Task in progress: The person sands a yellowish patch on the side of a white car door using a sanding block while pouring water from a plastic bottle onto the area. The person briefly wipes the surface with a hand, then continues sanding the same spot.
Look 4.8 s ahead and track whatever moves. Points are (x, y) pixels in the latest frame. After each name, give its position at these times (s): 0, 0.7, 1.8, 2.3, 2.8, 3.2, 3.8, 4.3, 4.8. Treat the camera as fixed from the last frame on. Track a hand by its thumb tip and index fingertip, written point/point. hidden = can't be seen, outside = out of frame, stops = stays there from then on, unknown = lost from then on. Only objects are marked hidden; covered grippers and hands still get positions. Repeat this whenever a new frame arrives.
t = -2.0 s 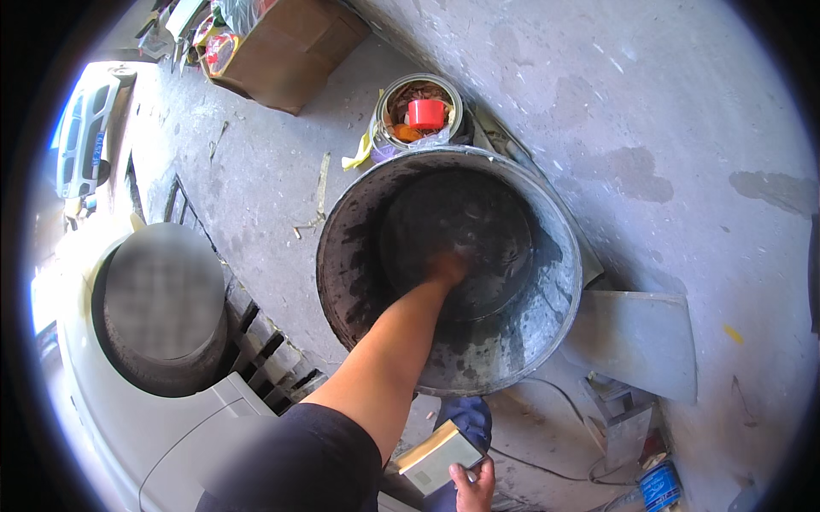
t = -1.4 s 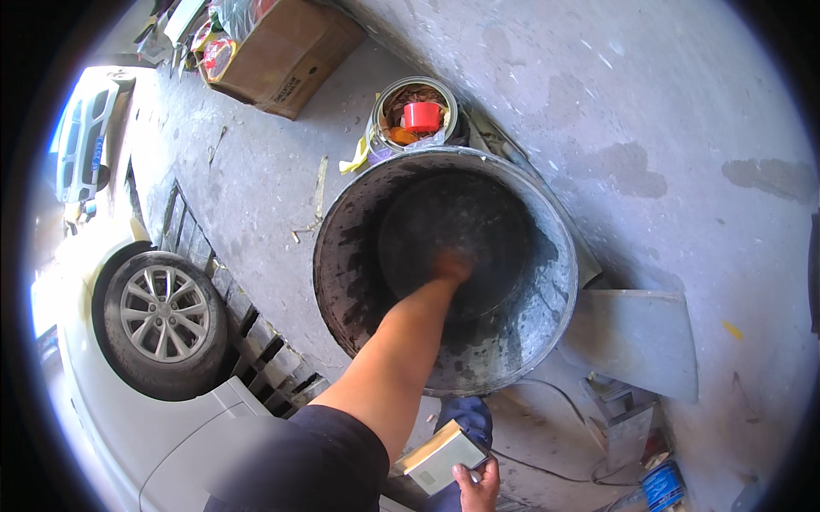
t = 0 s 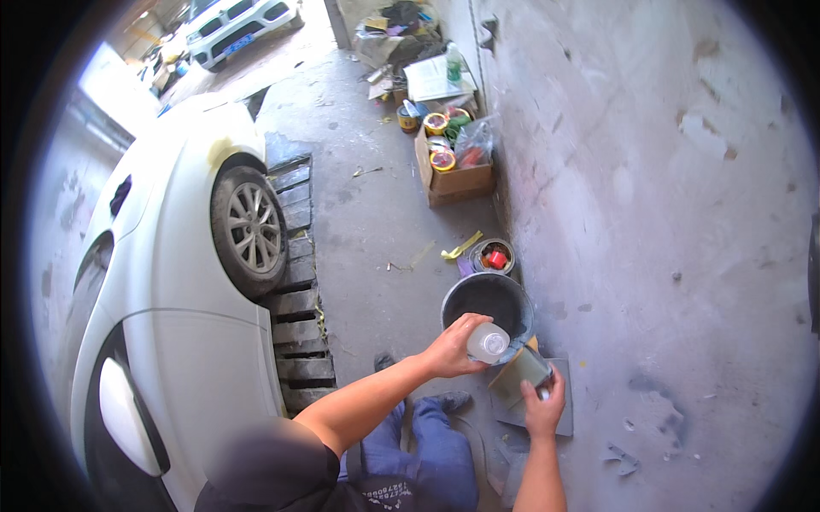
clear plastic water bottle: (487, 343) (343, 427) outside outside outside outside outside outside outside
sanding block wrapped in sandpaper: (520, 375) (346, 383) outside outside outside outside outside outside outside
white bottle cap: (543, 393) hidden hidden outside outside hidden hidden hidden outside
left hand: (483, 364)/(491, 319) (349, 456)/(342, 404) outside outside outside outside outside outside outside
right hand: (522, 382)/(546, 363) (371, 398)/(361, 358) outside outside outside outside outside outside outside

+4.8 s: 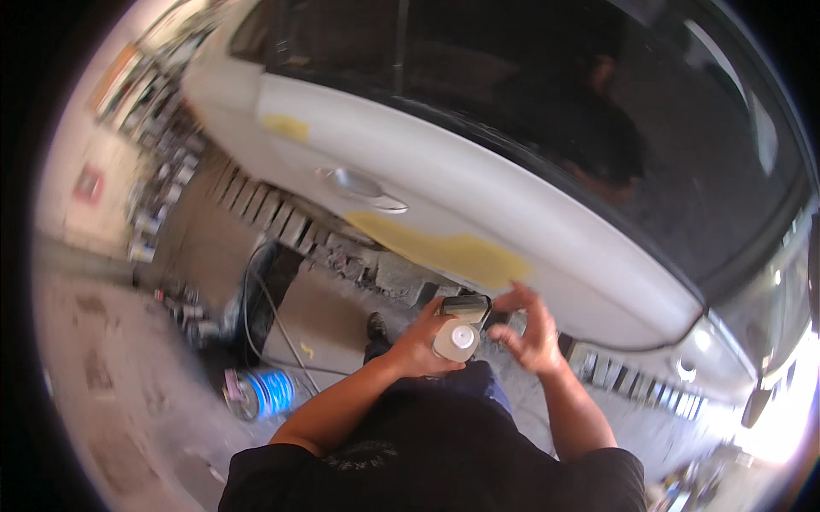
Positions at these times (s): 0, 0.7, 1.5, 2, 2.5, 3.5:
clear plastic water bottle: (456, 340) (420, 360) (365, 404) (327, 341) (334, 344) (303, 355)
sanding block wrapped in sandpaper: (465, 307) (484, 389) (405, 406) (395, 380) (351, 376) (351, 355)
white bottle cap: (463, 337) (428, 350) (371, 397) (334, 335) hidden hidden
left hand: (458, 368)/(464, 321) (399, 382)/(446, 343) (365, 421)/(385, 403) (339, 354)/(347, 344) (362, 331)/(381, 332) (344, 351)/(369, 351)
right hand: (488, 336)/(512, 284) (488, 406)/(519, 396) (413, 424)/(424, 395) (406, 404)/(423, 377) (363, 405)/(390, 369) (337, 365)/(390, 374)

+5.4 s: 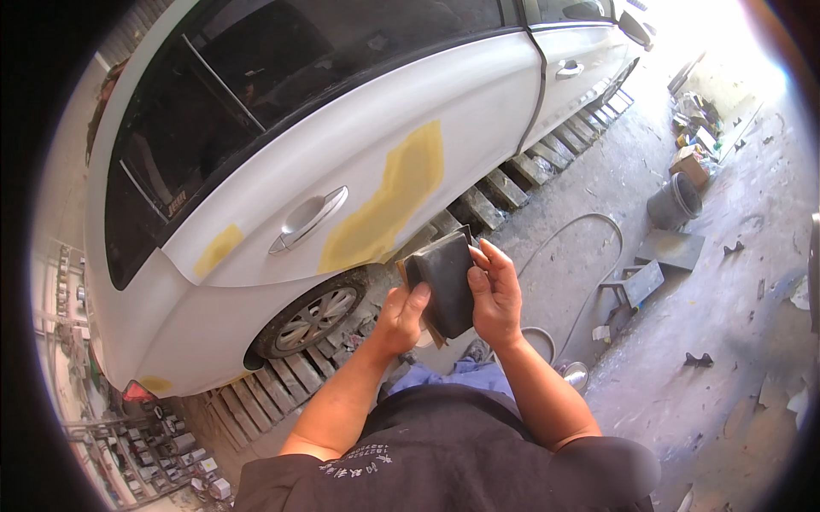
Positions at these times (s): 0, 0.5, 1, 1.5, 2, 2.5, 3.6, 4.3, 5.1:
clear plastic water bottle: (422, 335) (417, 339) (432, 318) (447, 296) (462, 274) (515, 214) (370, 62) (372, 59) (373, 56)
sanding block wrapped in sandpaper: (442, 284) (442, 290) (431, 273) (433, 263) (482, 303) (553, 247) (395, 181) (437, 133) (398, 168)
left hand: (426, 287)/(442, 277) (435, 296)/(441, 280) (439, 290)/(439, 289) (439, 290)/(435, 304) (474, 237)/(479, 227) (510, 221)/(498, 209) (377, 90)/(389, 55) (377, 83)/(380, 38) (372, 69)/(386, 36)
right hand: (472, 272)/(479, 243) (465, 271)/(493, 227) (450, 285)/(450, 255) (432, 295)/(423, 254) (498, 290)/(487, 279) (559, 237)/(574, 230) (380, 192)/(409, 177) (423, 143)/(452, 130) (387, 184)/(400, 164)

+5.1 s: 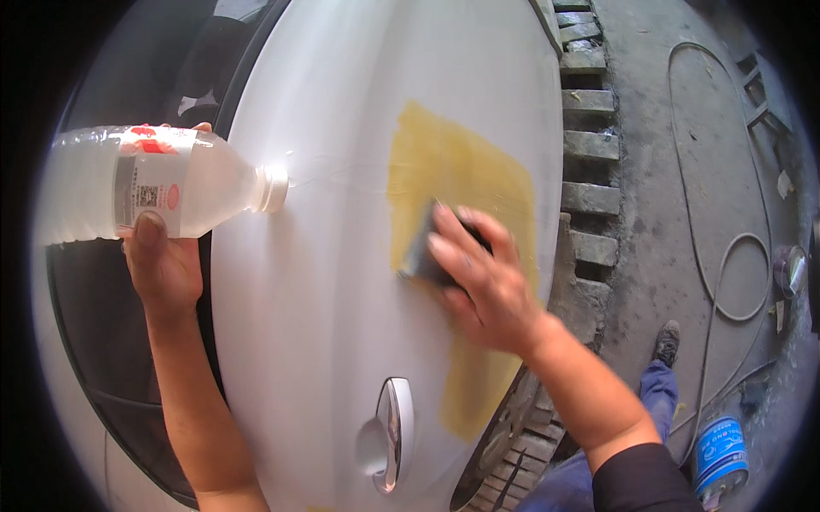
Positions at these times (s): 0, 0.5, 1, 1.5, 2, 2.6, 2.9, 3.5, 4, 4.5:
clear plastic water bottle: (154, 183) (153, 188) (157, 188) (158, 183) (158, 197) (164, 184) (162, 187) (163, 184) (163, 182) (170, 188)
sanding block wrapped in sandpaper: (442, 247) (417, 225) (455, 298) (420, 239) (440, 282) (423, 189) (433, 205) (425, 289) (423, 166) (426, 239)
white bottle cap: (275, 188) (274, 199) (278, 202) (277, 203) (274, 247) (281, 228) stops
left hand: (147, 214)/(155, 131) (141, 225)/(157, 135) (140, 227)/(155, 134) (136, 221)/(156, 130) (135, 235)/(161, 145) (136, 222)/(165, 131) (140, 228)/(166, 130) unknown
right hand: (454, 283)/(435, 244) (423, 260)/(397, 231) (455, 323)/(432, 309) (429, 273)/(394, 251) (446, 312)/(420, 293) (432, 244)/(407, 210) (436, 246)/(411, 212) (433, 307)/(402, 290) (436, 205)/(407, 161) (440, 274)/(409, 247)

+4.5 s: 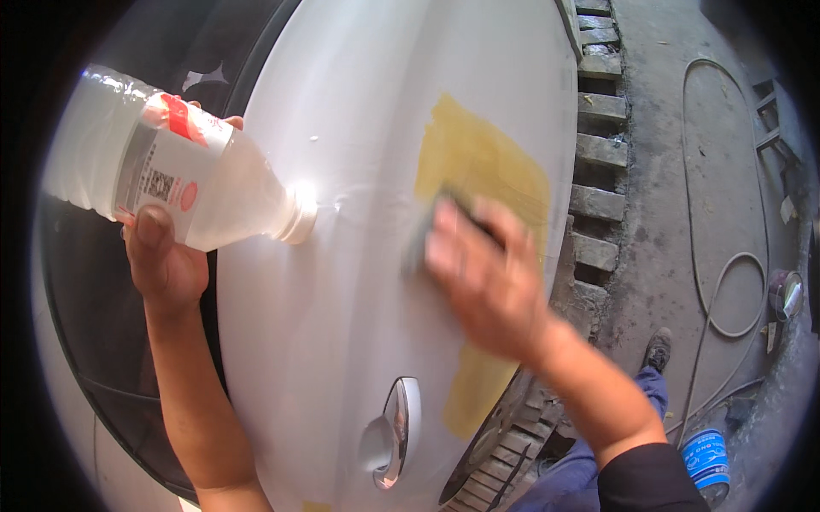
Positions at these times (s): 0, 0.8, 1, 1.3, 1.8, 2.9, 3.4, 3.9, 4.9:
clear plastic water bottle: (173, 164) (174, 155) (174, 156) (172, 150) (171, 150) (153, 153) (149, 163) (159, 157) (173, 152)
sanding block wrapped in sandpaper: (448, 236) (471, 269) (474, 257) (489, 327) (471, 274) (467, 210) (450, 202) (476, 103) (469, 196)
white bottle cap: (301, 214) (295, 217) (297, 219) (298, 217) (298, 217) (306, 158) (309, 155) (322, 144) (332, 130)
left hand: (145, 220)/(176, 106) (135, 207)/(176, 102) (135, 202)/(179, 97) (125, 198)/(170, 91) (129, 197)/(171, 93) (176, 206)/(180, 92) (207, 209)/(191, 95) (218, 202)/(192, 86) (197, 206)/(164, 94)
right hand: (458, 272)/(433, 243) (462, 308)/(456, 280) (462, 295)/(459, 267) (474, 350)/(475, 335) (464, 306)/(455, 280) (451, 203)/(488, 144) (433, 197)/(464, 132) (467, 87)/(491, 45) (466, 232)/(438, 198)

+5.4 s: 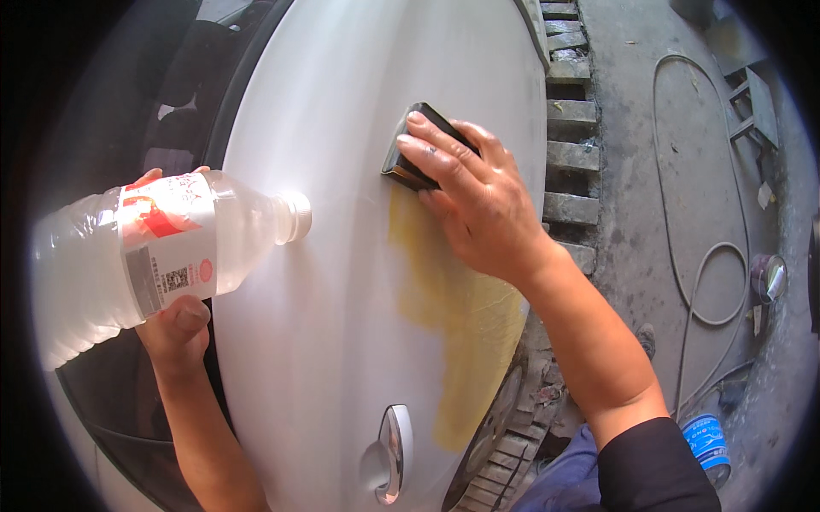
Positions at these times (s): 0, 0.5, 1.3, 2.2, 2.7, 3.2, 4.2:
clear plastic water bottle: (164, 250) (172, 248) (169, 254) (177, 252) (179, 248) (178, 246) (184, 241)
sanding block wrapped in sandpaper: (425, 150) (427, 245) (427, 199) (428, 192) (419, 274) (427, 166) (434, 293)
white bottle cap: (297, 216) (306, 212) (305, 215) (310, 212) (313, 210) (312, 224) (319, 223)
left hand: (187, 309)/(140, 179) (212, 310)/(154, 174) (209, 314)/(149, 180) (223, 304)/(162, 177) (218, 304)/(161, 175) (210, 307)/(158, 174) (202, 300)/(152, 175)
right hand: (438, 194)/(406, 145) (422, 281)/(393, 260) (423, 233)/(426, 165) (419, 217)/(422, 155) (421, 305)/(406, 253) (434, 204)/(418, 149) (437, 315)/(408, 311)

